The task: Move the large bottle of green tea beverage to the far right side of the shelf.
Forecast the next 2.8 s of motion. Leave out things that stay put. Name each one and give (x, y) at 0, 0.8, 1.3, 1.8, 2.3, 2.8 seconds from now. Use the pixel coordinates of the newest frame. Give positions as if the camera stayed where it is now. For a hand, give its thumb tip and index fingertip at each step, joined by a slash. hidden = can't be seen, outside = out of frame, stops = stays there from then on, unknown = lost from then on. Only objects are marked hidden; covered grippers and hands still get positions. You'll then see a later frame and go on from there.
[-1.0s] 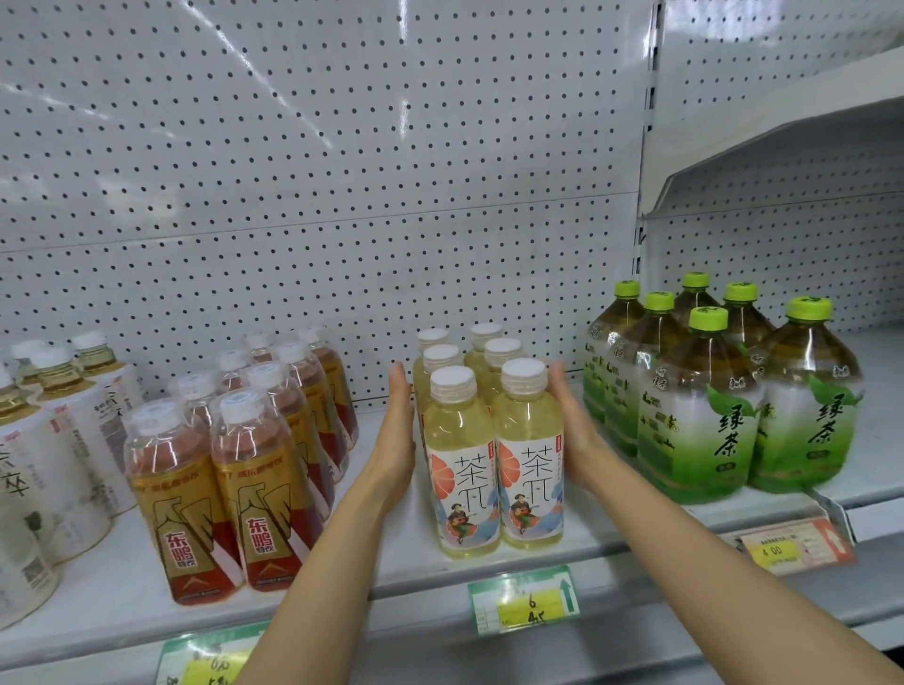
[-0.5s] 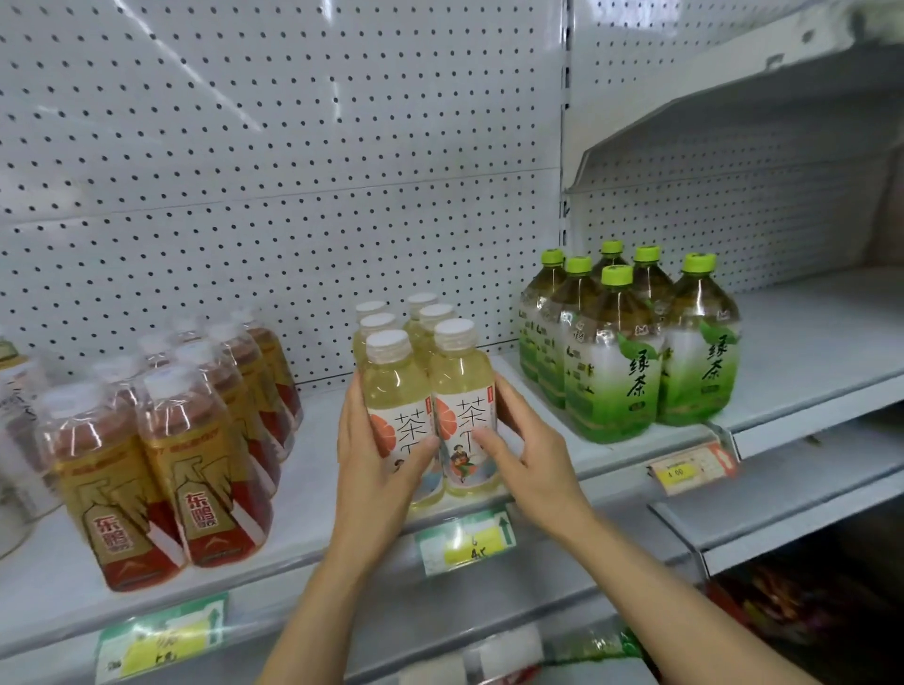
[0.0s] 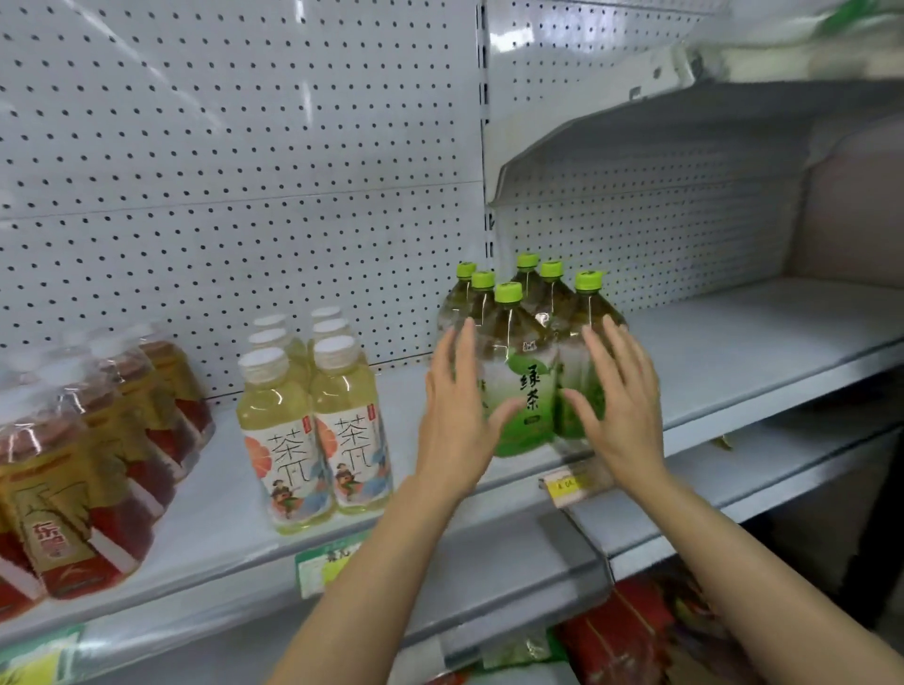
left hand: (524, 395)/(469, 314) (539, 401)/(451, 317) (527, 406)/(470, 319) (527, 405)/(462, 320) (530, 392)/(477, 313) (526, 396)/(472, 312)
right hand: (565, 383)/(593, 327) (626, 289)/(588, 291) (612, 278)/(575, 287) (578, 276)/(541, 298) (585, 356)/(599, 300) (580, 358)/(608, 299)

